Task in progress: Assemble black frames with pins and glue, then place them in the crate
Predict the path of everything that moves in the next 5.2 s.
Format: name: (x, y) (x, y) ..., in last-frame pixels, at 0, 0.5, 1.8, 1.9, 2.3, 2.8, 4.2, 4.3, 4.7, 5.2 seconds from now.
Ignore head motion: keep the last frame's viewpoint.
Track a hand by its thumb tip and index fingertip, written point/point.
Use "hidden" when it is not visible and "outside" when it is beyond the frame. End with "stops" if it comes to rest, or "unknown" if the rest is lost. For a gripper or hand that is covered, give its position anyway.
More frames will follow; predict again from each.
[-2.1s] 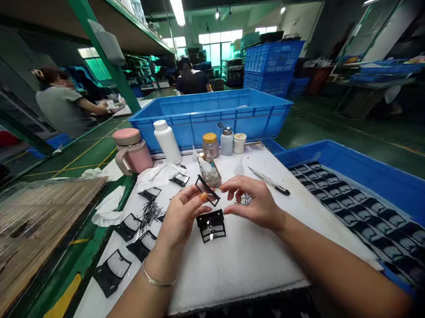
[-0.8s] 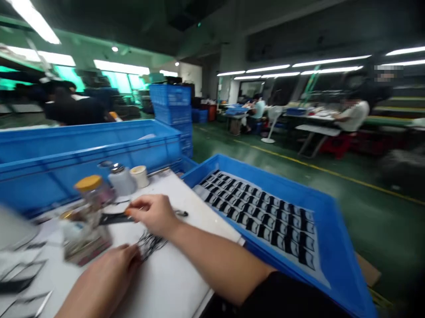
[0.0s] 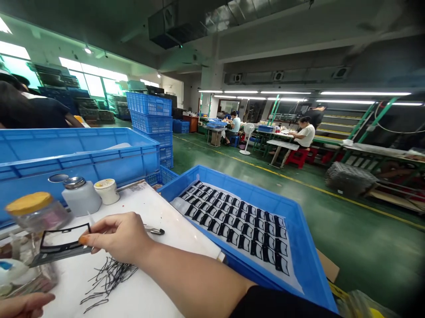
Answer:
black plastic frame with clear window: (64, 244) (42, 269) outside outside outside outside outside outside outside outside
right hand: (66, 249)/(83, 239) (52, 264)/(71, 259) outside outside outside outside outside outside outside outside

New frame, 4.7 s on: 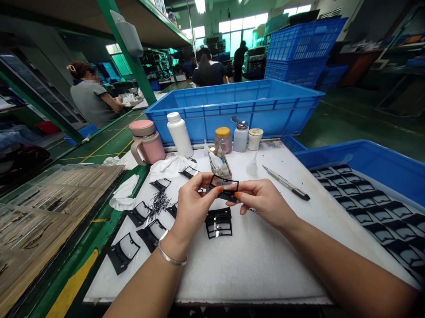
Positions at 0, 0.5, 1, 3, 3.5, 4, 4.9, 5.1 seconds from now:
black plastic frame with clear window: (223, 188) (223, 188) (223, 189) hidden hidden (232, 183) (231, 189) (231, 190)

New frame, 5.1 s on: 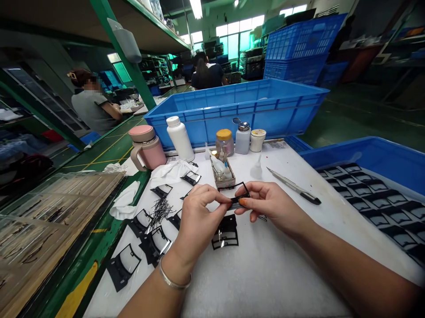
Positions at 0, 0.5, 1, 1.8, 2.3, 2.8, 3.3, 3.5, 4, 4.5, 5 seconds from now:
black plastic frame with clear window: (236, 196) (234, 195) (236, 196) (236, 195) (236, 195) (237, 196) (235, 194) (236, 194) (237, 195) (238, 197) (246, 193)
left hand: (227, 202)/(231, 204) (227, 202)/(230, 204) (230, 201)/(232, 203) (228, 197)/(222, 196) (229, 197)/(223, 196) (230, 197)/(223, 196) (228, 197)/(222, 195) (229, 197)/(223, 195) (231, 198)/(224, 197) (230, 198)/(222, 192) (237, 205)/(248, 193)
right hand: (239, 199)/(237, 198) (237, 201)/(237, 198) (235, 202)/(239, 199) (236, 199)/(240, 195) (235, 200)/(241, 197) (236, 200)/(242, 197) (236, 198)/(234, 197) (235, 199)/(235, 197) (236, 199)/(238, 199) (244, 186)/(242, 201) (248, 185)/(245, 197)

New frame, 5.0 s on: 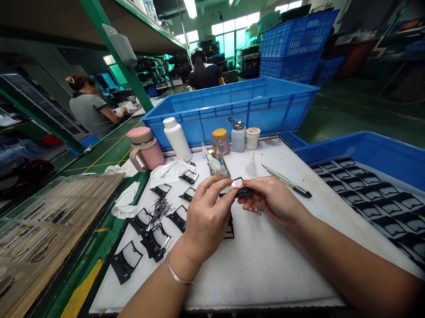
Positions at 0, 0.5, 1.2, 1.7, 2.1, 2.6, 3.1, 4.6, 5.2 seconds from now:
black plastic frame with clear window: (238, 188) (224, 184) (231, 188) (230, 189) (227, 189) (228, 192) (230, 198) (230, 201) (215, 185)
left hand: (230, 200)/(240, 188) (220, 190)/(224, 181) (229, 194)/(227, 189) (229, 195)/(227, 188) (223, 193)/(223, 187) (219, 201)/(231, 194) (218, 204)/(229, 201) (218, 206)/(231, 205) (210, 188)/(205, 183)
right hand: (240, 181)/(237, 192) (231, 189)/(225, 185) (242, 182)/(240, 182) (241, 181)/(239, 181) (260, 159)/(265, 149) (247, 185)/(252, 175) (241, 203)/(237, 206) (241, 203)/(232, 204) (247, 173)/(249, 167)

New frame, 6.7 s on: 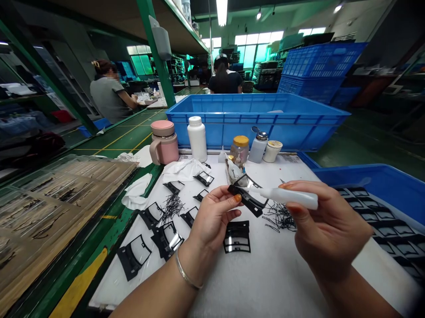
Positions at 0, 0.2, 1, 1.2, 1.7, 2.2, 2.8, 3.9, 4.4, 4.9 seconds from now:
black plastic frame with clear window: (248, 194) (248, 195) (248, 194) (248, 195) (246, 195) (244, 191) (244, 190) (238, 186) (231, 180) (224, 177)
small translucent glue bottle: (291, 197) (290, 198) (290, 199) (291, 199) (297, 200) (302, 204) (301, 204) (299, 204) (293, 169) hidden
left hand: (244, 197)/(237, 191) (243, 197)/(236, 192) (243, 196)/(237, 192) (243, 195)/(237, 191) (242, 195)/(236, 191) (238, 193)/(232, 187) (238, 193)/(232, 187) (232, 189)/(225, 184) (224, 184)/(217, 178) (218, 181)/(211, 176)
right hand: (284, 201)/(287, 190) (283, 200)/(287, 189) (282, 202)/(287, 191) (282, 202)/(287, 191) (289, 202)/(293, 193) (295, 205)/(294, 200) (293, 206)/(294, 195) (313, 201)/(296, 197) (283, 170)/(288, 163) unknown

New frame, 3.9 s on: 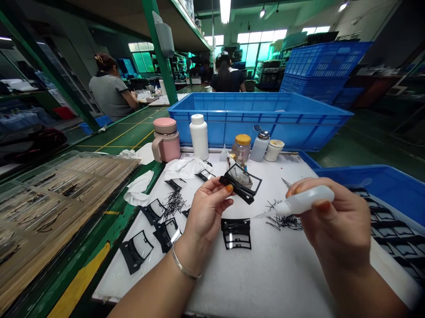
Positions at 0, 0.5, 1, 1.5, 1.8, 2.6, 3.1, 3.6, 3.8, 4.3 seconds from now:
black plastic frame with clear window: (240, 183) (233, 177) (227, 174) (220, 169) (221, 170) (239, 184) (238, 182) (236, 180) (225, 172) (219, 169)
small translucent glue bottle: (302, 201) (295, 168) hidden hidden hidden hidden hidden (274, 177) (274, 177) hidden
thin metal pick: hidden hidden hidden hidden (256, 167) (269, 175) (272, 178) (283, 171) (277, 160) (240, 164)
left hand: (235, 186)/(227, 181) (226, 181)/(219, 175) (221, 178)/(214, 173) (214, 174)/(207, 170) (216, 174)/(209, 171) (235, 185)/(229, 180) (234, 185)/(226, 179) (231, 183)/(225, 177) (220, 178)/(213, 172) (215, 174)/(208, 171)
right hand: (317, 198)/(299, 194) (285, 169)/(290, 162) unknown

